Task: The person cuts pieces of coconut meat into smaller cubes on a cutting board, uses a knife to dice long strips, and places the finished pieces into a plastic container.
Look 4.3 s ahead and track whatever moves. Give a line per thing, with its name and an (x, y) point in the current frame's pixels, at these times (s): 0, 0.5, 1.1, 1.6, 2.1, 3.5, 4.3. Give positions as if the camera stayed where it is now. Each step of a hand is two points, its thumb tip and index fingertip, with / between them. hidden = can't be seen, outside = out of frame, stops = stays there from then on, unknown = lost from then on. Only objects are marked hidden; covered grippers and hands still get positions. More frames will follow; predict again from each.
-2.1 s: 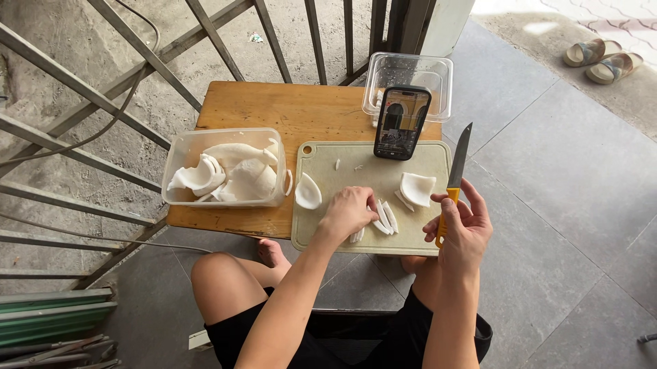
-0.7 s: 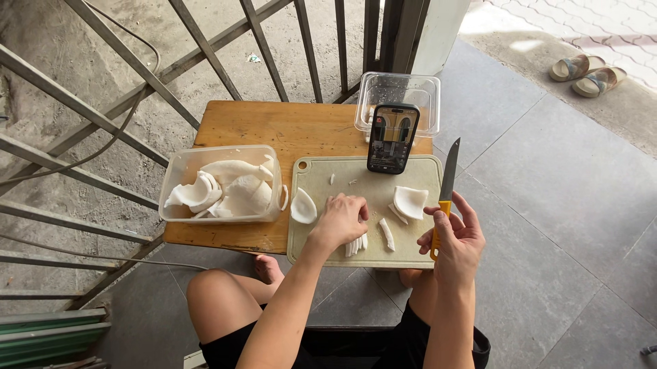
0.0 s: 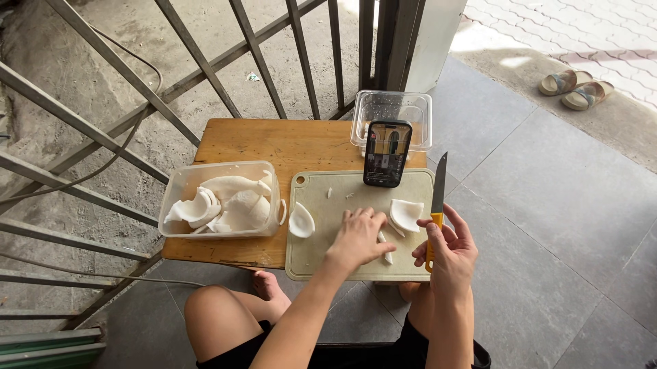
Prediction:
yellow-handled knife: (437, 212) (435, 211) (434, 213) (433, 213) (435, 213) (425, 219) (388, 265)
bunch of coconut strips: (353, 257) (352, 259) (352, 259) (352, 259) (353, 257) (364, 236) (363, 232)
single coconut strip: (386, 249) (389, 245) (379, 236) (371, 230) hidden hidden hidden
left hand: (394, 247)/(382, 230) (376, 242)/(379, 238) (381, 248)/(377, 246) (364, 228)/(363, 226) (365, 238)/(365, 241) (367, 245)/(360, 227) (369, 240)/(363, 222)
right hand: (432, 225)/(445, 205) (430, 225)/(443, 205) (430, 227)/(443, 206) (429, 226)/(441, 206) (430, 226)/(443, 206) (421, 233)/(428, 218) (388, 279)/(390, 259)

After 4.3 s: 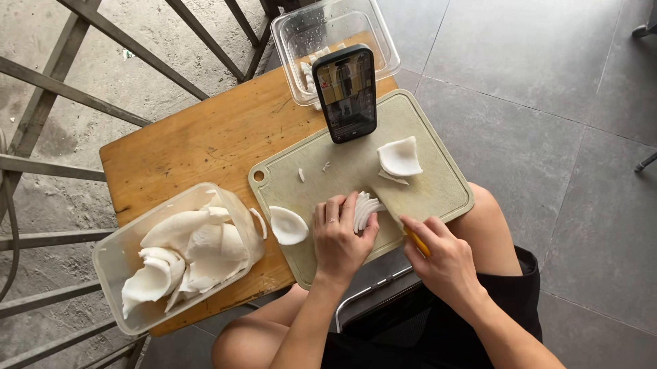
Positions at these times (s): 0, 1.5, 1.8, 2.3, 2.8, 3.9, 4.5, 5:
yellow-handled knife: (402, 224) (396, 227) (396, 228) (396, 226) (396, 227) (380, 233) stops
bunch of coconut strips: (363, 210) (358, 218) (358, 218) (358, 220) stops
left hand: (372, 211)/(356, 194) (361, 246)/(350, 207) (357, 244)/(350, 207) (354, 243)/(351, 207) (354, 247)/(352, 206) (367, 225)/(352, 207) stops
right hand: (409, 239)/(402, 217) (412, 248)/(389, 222) (413, 248)/(389, 221) (416, 248)/(390, 223) (414, 247)/(390, 220) (400, 261)/(381, 229) stops

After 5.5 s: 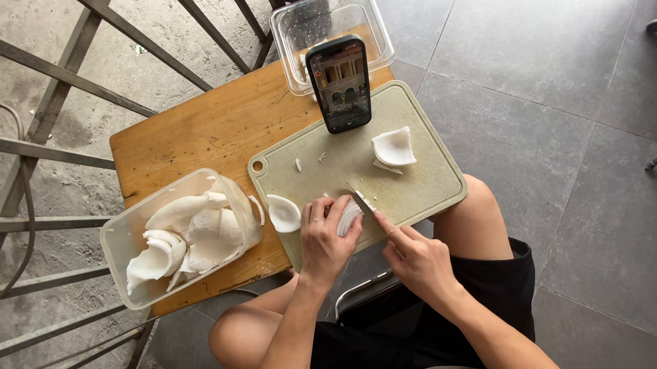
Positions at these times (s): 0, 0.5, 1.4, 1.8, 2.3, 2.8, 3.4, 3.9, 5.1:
yellow-handled knife: (375, 213) (402, 216) (407, 216) (375, 226) (367, 229) (366, 226) (372, 219) (368, 216) (365, 217)
bunch of coconut strips: (348, 215) (335, 216) (346, 217) (346, 217) (345, 217) (344, 219) (343, 220) (343, 220) (345, 211)
left hand: (358, 214)/(348, 197) (401, 235)/(406, 204) (364, 226)/(336, 195) (354, 224)/(337, 203) (353, 223)/(337, 204) (353, 222)/(338, 203) (353, 225)/(333, 207) (354, 226)/(330, 205) (354, 218)/(337, 198)
right hand: (393, 241)/(379, 213) (423, 235)/(406, 218) (422, 242)/(412, 215) (394, 253)/(379, 224) (392, 259)/(369, 228) (386, 256)/(369, 225) (391, 250)/(377, 219) (386, 246)/(370, 214) (386, 247)/(364, 219)

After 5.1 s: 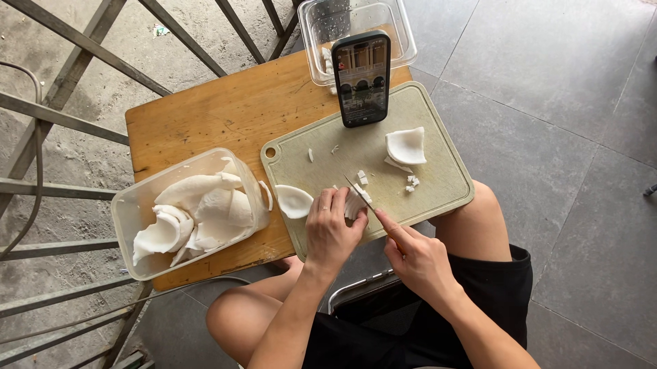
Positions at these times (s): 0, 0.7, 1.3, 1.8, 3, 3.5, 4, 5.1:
yellow-handled knife: (375, 210) (371, 208) (367, 213) (366, 213) (365, 220) (366, 220) (375, 214) (369, 225)
left hand: (363, 212)/(348, 190) (362, 211)/(350, 188) (360, 218)/(344, 193) (357, 215)/(343, 193) (350, 222)/(337, 198) (350, 219)/(343, 196) (355, 221)/(353, 205) (345, 227)/(338, 208)

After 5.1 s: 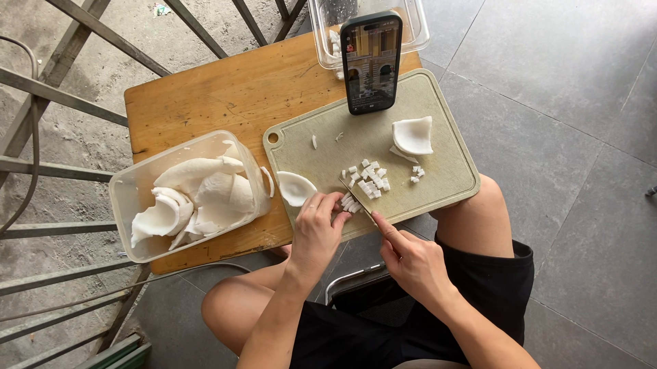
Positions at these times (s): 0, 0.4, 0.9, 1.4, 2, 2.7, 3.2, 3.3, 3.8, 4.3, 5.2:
yellow-handled knife: (372, 215) (370, 216) (372, 216) (369, 220) (369, 220) (383, 218) (437, 225) (431, 220) (398, 202) (398, 220) (387, 225)
heap of coconut cubes: (370, 179) (370, 179) (370, 179) (370, 179) (370, 179) (370, 179) (370, 179) (370, 179) (384, 181) (388, 199) hidden
left hand: (347, 216)/(341, 197) (341, 207)/(340, 199) (336, 212)/(339, 201) (340, 212)/(338, 199) (358, 218)/(341, 202) (375, 219)/(380, 214) (360, 199)/(356, 194) (384, 202)/(356, 170) (403, 181)/(377, 149) (394, 193)/(391, 177) (379, 172)/(379, 155)
right hand: (390, 242)/(376, 213) (388, 242)/(374, 214) (390, 241)/(376, 215) (391, 244)/(374, 220) (391, 246)/(374, 220) (404, 239)/(388, 220) (445, 251)/(443, 223) (436, 245)/(436, 213) (403, 232)/(404, 199) (398, 241)/(401, 217) (381, 242)/(382, 226)

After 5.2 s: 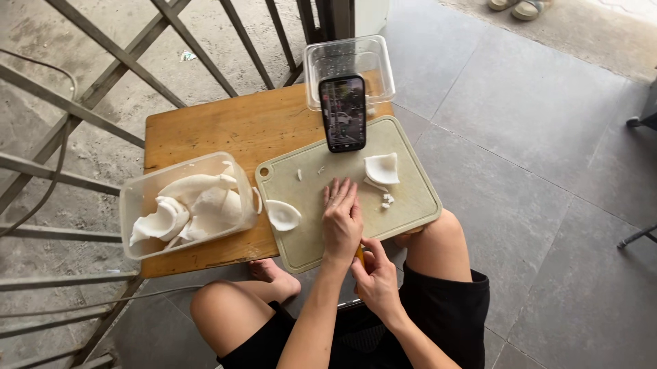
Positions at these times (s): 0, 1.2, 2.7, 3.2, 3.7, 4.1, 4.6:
yellow-handled knife: (358, 244) (351, 82) (411, 134) (416, 137) (412, 139) (392, 144) (398, 174)
black smartphone: (344, 114) (344, 114) (357, 155) (349, 163) (277, 110) (278, 137) (276, 135)
left hand: (355, 198)/(355, 183) (350, 21)/(350, 6) (376, 142)/(321, 109) (366, 160)/(323, 100) (299, 102)/(252, 64) (299, 132)/(270, 103) (363, 231)/(345, 208)
right hand: (352, 258)/(354, 245) (347, 90)/(349, 66) (406, 146)/(414, 136) (411, 146)/(418, 137) (408, 149)/(413, 142) (388, 154)/(396, 139) (398, 187)/(398, 170)

